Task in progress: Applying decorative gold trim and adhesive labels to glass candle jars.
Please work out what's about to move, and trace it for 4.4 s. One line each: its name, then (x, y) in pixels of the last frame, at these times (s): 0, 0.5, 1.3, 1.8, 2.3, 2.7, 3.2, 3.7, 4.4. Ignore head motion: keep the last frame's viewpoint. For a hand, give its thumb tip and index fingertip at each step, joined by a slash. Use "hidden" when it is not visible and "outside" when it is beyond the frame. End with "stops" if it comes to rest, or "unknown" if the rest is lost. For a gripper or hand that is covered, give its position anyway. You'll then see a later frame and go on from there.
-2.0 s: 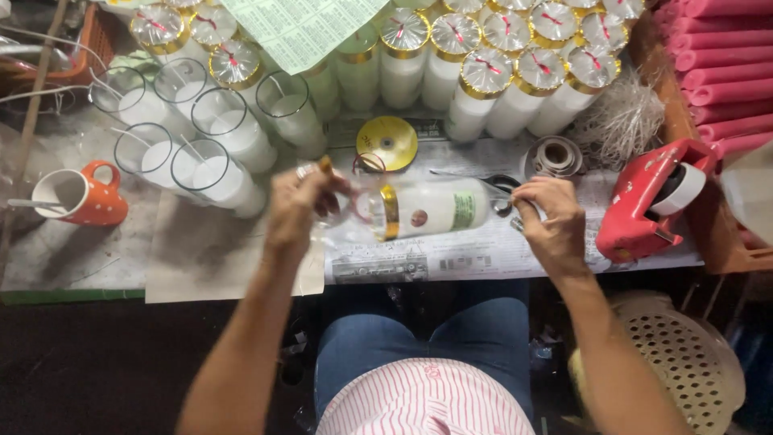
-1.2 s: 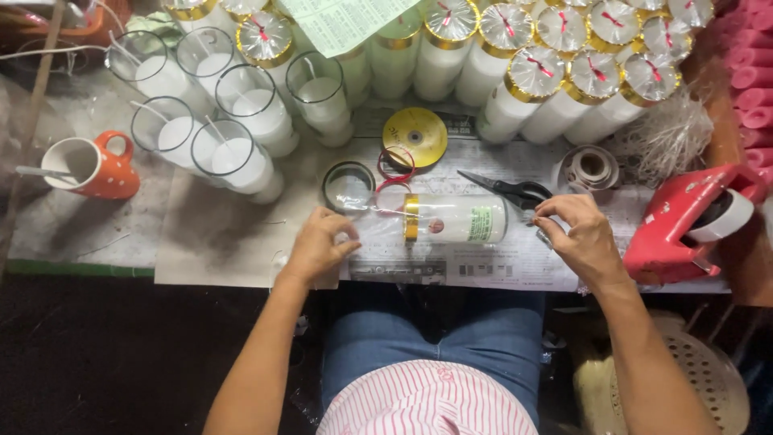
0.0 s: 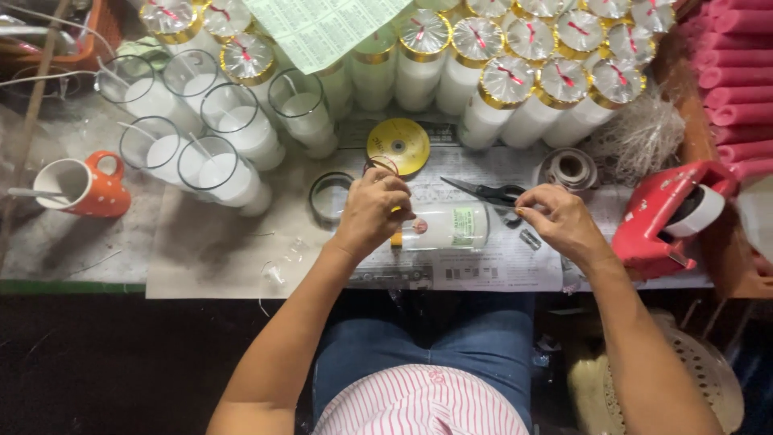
left hand: (415, 216)/(409, 212) (414, 228)/(413, 209) (409, 221)/(405, 217) (412, 216)/(405, 220) (411, 219)/(398, 220) (409, 211)/(395, 219) (406, 214)/(427, 217) (411, 262)/(427, 216) (406, 250)/(424, 209)
right hand: (519, 213)/(517, 208) (475, 228)/(479, 206) (476, 229)/(479, 208) (480, 217)/(481, 214) (484, 223)/(489, 223) (483, 223)/(491, 223) (502, 212)/(505, 220) (701, 257)/(688, 256) (700, 266)/(701, 265)

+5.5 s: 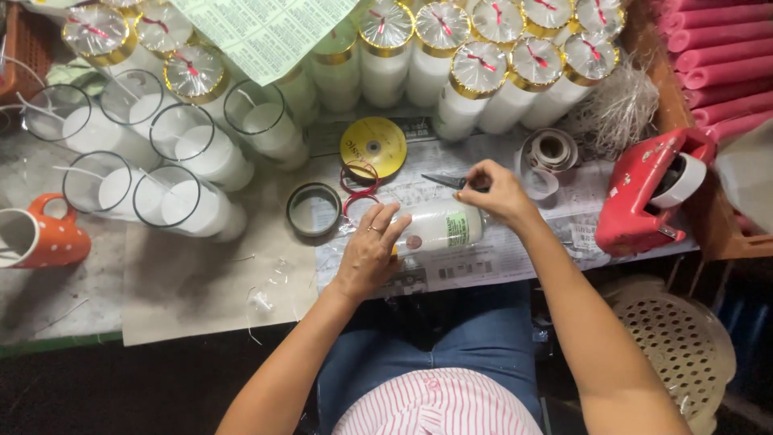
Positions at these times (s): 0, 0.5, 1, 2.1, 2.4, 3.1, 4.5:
white glass candle jar with gold trim and green label: (434, 231) (436, 225) (438, 228) (427, 228) (430, 230) (451, 218) (435, 219)
left hand: (393, 257)/(408, 217) (401, 257)/(406, 216) (402, 257)/(409, 216) (411, 262)/(390, 211) (411, 261)/(376, 204) (466, 226)/(441, 194) (449, 225)/(450, 196)
right hand: (459, 198)/(468, 178) (692, 208)/(690, 208) (687, 216)/(688, 217) (401, 228)/(412, 216) (391, 214)/(403, 197) (434, 250)/(445, 241) (451, 214)/(443, 211)

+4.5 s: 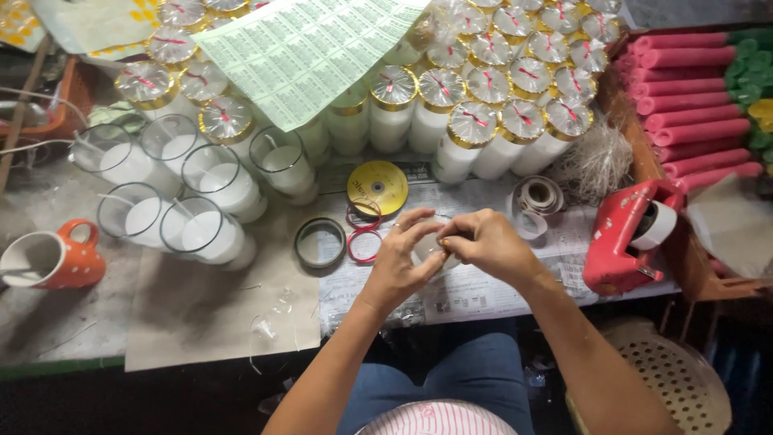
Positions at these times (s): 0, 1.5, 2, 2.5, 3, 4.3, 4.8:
left hand: (444, 255)/(445, 228) (441, 244)/(434, 239) (433, 245)/(434, 239) (430, 247)/(432, 240) (434, 248)/(438, 241) (403, 245)/(407, 219) (417, 279)/(461, 294)
right hand: (446, 245)/(439, 242) (519, 269)/(520, 266) (441, 251)/(448, 239) (499, 211)/(500, 209) (652, 263)/(652, 261) (432, 251)/(437, 236) (444, 223)/(429, 234)

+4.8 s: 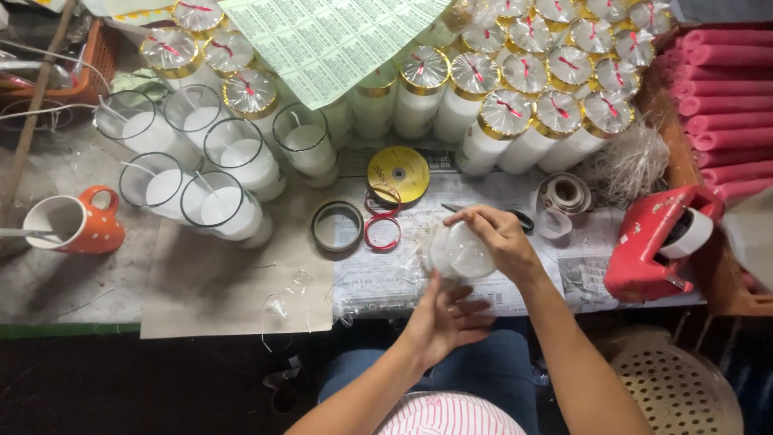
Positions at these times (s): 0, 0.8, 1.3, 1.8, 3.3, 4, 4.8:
clear cellophane wrapping sheet: (453, 251) (456, 223) (469, 219) (467, 221) (474, 234) (467, 222) (467, 222)
left hand: (432, 270)/(475, 289) (472, 275)/(440, 211) (468, 224)/(461, 201) (424, 263)/(409, 193) (479, 231)/(476, 229) (348, 257)/(345, 240) (402, 315)/(403, 303)
right hand: (465, 216)/(449, 226) (492, 211)/(498, 213) (452, 267)/(468, 192) (483, 273)/(497, 203) (432, 238)/(446, 227) (616, 195)/(608, 189) (728, 151)/(715, 152)

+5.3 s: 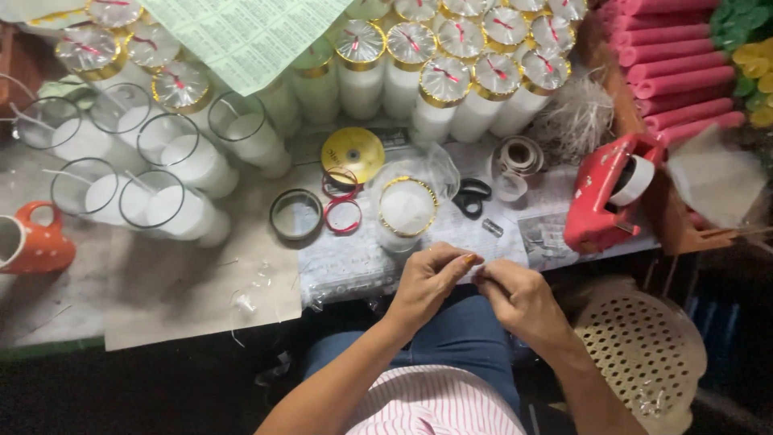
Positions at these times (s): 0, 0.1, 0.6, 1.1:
thin clear tie strip: (478, 269) (470, 272) (426, 255) (480, 296)
left hand: (473, 255)/(479, 253) (455, 251)/(461, 253) (423, 250)/(427, 253) (403, 249)/(386, 236)
right hand: (480, 277)/(471, 280) (484, 284)/(477, 283) (481, 280)/(474, 252) (486, 246)/(473, 260)

